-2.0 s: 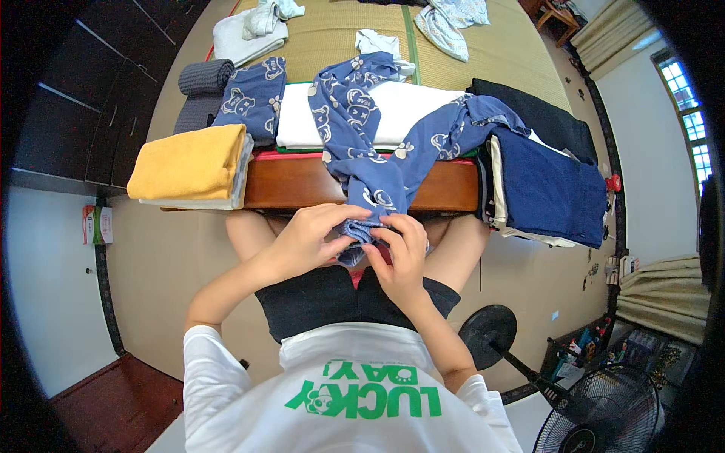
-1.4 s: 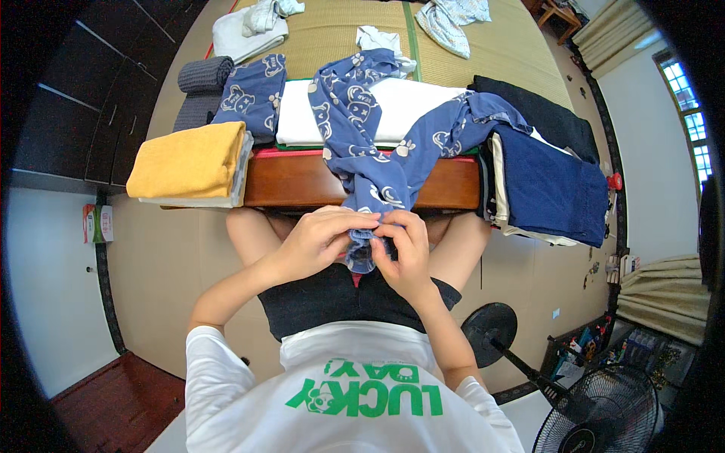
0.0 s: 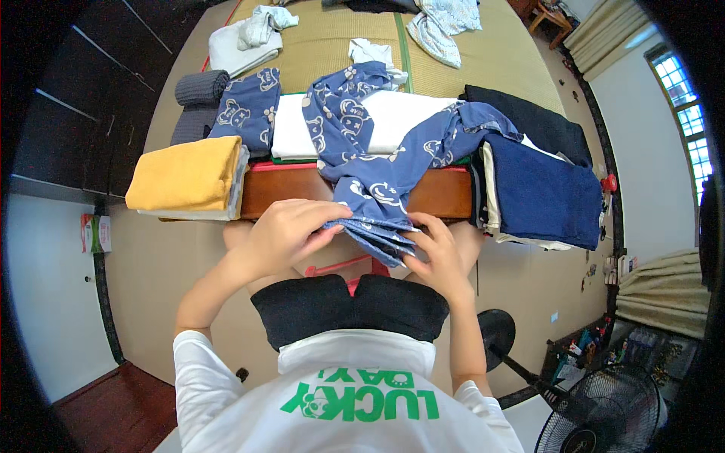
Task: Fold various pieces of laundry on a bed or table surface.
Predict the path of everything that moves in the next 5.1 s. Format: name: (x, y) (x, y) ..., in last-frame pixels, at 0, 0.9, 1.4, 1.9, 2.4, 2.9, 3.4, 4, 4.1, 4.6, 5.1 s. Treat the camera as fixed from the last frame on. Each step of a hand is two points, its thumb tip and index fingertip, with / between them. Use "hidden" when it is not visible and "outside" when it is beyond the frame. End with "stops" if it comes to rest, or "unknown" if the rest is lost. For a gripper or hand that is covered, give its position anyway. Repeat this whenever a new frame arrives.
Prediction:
blue bear-print pajama pants: (374, 178) (376, 176) (373, 181) (374, 180) (375, 179) (382, 183) (385, 187) (387, 177) (392, 177) (432, 158) (461, 177)
left hand: (332, 230)/(344, 215) (347, 225)/(353, 208) (336, 226)/(342, 211) (340, 223)/(345, 208) (339, 222)/(346, 208) (323, 259)/(338, 249) (344, 254)/(344, 247) (401, 272)/(406, 253) (394, 249)/(389, 239) (378, 132)/(386, 131) (408, 155)/(424, 161)
right hand: (409, 255)/(409, 236) (368, 266)/(378, 253) (404, 265)/(408, 256) (401, 271)/(404, 261) (391, 275)/(386, 266) (431, 268)/(435, 260) (434, 266)/(436, 252) (411, 264)/(411, 239) (425, 258)/(429, 239) (502, 235)/(497, 207) (571, 236)/(583, 220)

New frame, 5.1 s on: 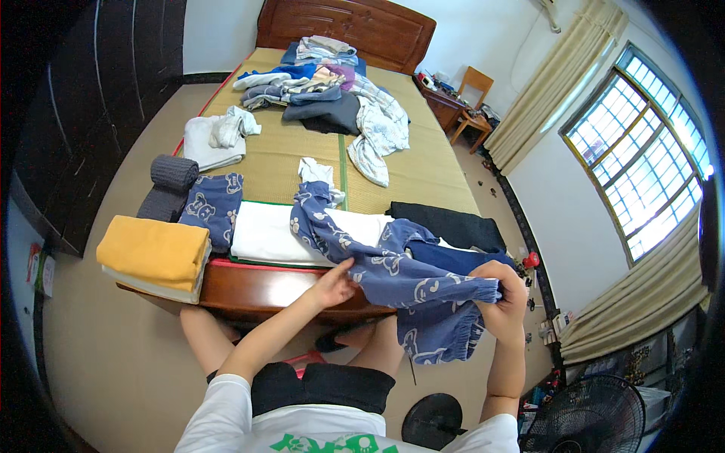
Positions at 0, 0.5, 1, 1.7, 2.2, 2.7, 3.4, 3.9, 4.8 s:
blue bear-print pajama pants: (391, 274) (396, 248) (405, 246) (421, 240) (445, 247) (436, 239) (383, 281) (312, 258) (316, 260)
left hand: (348, 262)/(360, 267) (322, 251)/(325, 203) (363, 159)/(366, 164) (345, 184)/(339, 195) (375, 219)/(369, 210) (352, 196)/(352, 182) (290, 302)/(290, 295) (267, 246)/(265, 242) (264, 260)/(266, 258)
right hand: (470, 292)/(474, 279) (496, 260)/(504, 249) (557, 157)/(558, 146) (581, 163)/(584, 146) (618, 155)/(621, 139) (630, 143)/(632, 125) (494, 195)/(487, 163) (336, 210)/(334, 186) (364, 201)/(365, 195)

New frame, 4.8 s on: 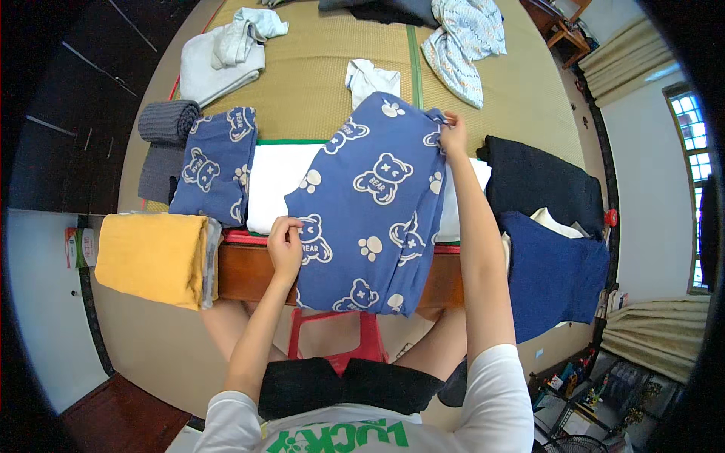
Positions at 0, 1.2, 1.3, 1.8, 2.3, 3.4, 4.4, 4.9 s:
left hand: (293, 224)/(295, 221) (292, 250)/(283, 236) (296, 288)/(287, 274) (304, 298)/(298, 299) (301, 295)/(302, 297) (320, 299)/(320, 297) (328, 299)/(323, 296) (302, 291)/(308, 294)
right hand: (441, 124)/(444, 113) (413, 291)/(417, 291) (413, 297)/(414, 296) (410, 296)/(413, 296) (420, 294)/(414, 295) (414, 295)/(410, 300) (413, 292)/(409, 296) (423, 294)/(419, 294)

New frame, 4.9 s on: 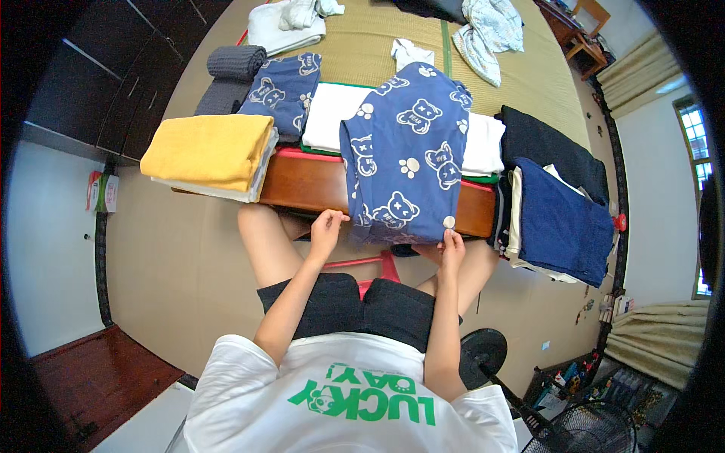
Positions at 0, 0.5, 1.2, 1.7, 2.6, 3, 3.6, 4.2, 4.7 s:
left hand: (339, 212)/(343, 218) (366, 227)/(367, 224) (373, 229)/(375, 221) (384, 231)/(385, 220) (367, 215)/(361, 223) (333, 214)/(329, 220) (335, 205)/(331, 206) (335, 208)/(330, 212) (365, 216)/(362, 211)

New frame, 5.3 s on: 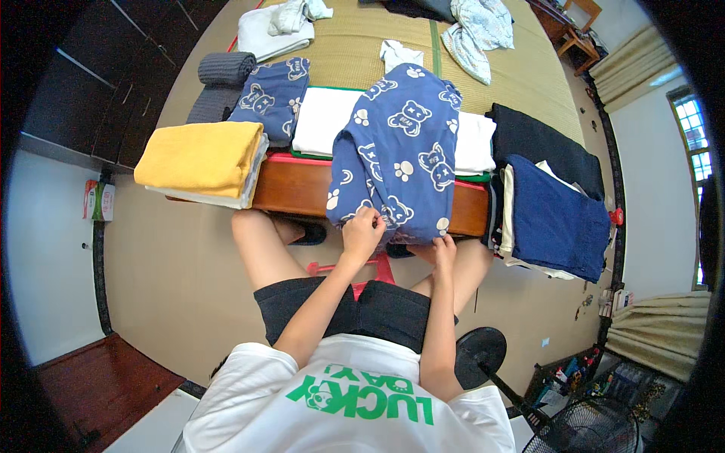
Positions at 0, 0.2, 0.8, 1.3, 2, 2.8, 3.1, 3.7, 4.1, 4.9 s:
blue bear-print pajama pants: (397, 163) (395, 164) (395, 164) (395, 165) (394, 163) (398, 189) (393, 196) (393, 201) (393, 203) (384, 211)
left hand: (381, 219)/(374, 218) (354, 220)/(351, 221) (330, 212)/(333, 211) (340, 226)/(339, 229) (339, 234)/(338, 227) (322, 292)/(338, 269) (330, 295)/(336, 268) (333, 285)/(340, 274) (340, 291)/(337, 282) (332, 285)/(341, 280)
right hand: (435, 239)/(433, 233) (438, 240)/(435, 235) (447, 231)/(446, 234) (446, 232)/(449, 233) (418, 243)/(420, 239) (443, 285)/(441, 261) (423, 301)/(423, 283) (412, 325)/(417, 291) (408, 341)/(414, 305) (401, 338)/(403, 305)

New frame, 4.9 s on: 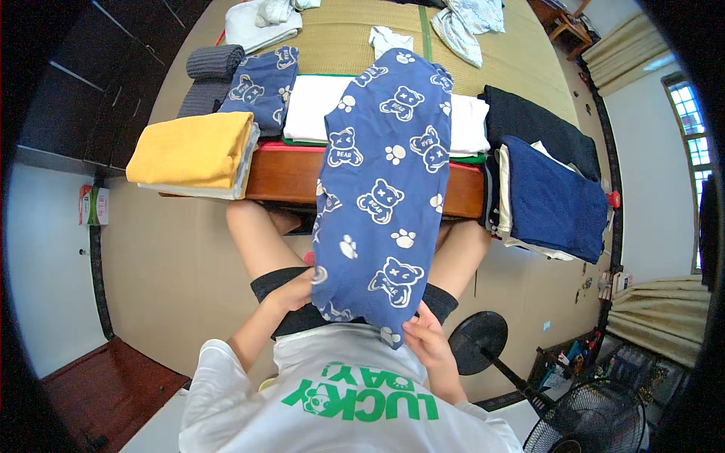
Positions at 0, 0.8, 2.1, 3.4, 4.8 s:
blue bear-print pajama pants: (381, 195) (377, 197) (378, 209) (376, 222) (377, 225)
left hand: (330, 273)/(340, 267) (317, 281)/(338, 280) (358, 321)/(343, 287) (341, 333)/(341, 311) (308, 333)/(310, 324)
right hand: (402, 323)/(404, 290) (398, 340)/(391, 332) (383, 339)/(386, 318) (398, 358)/(397, 342) (402, 373)/(395, 359)

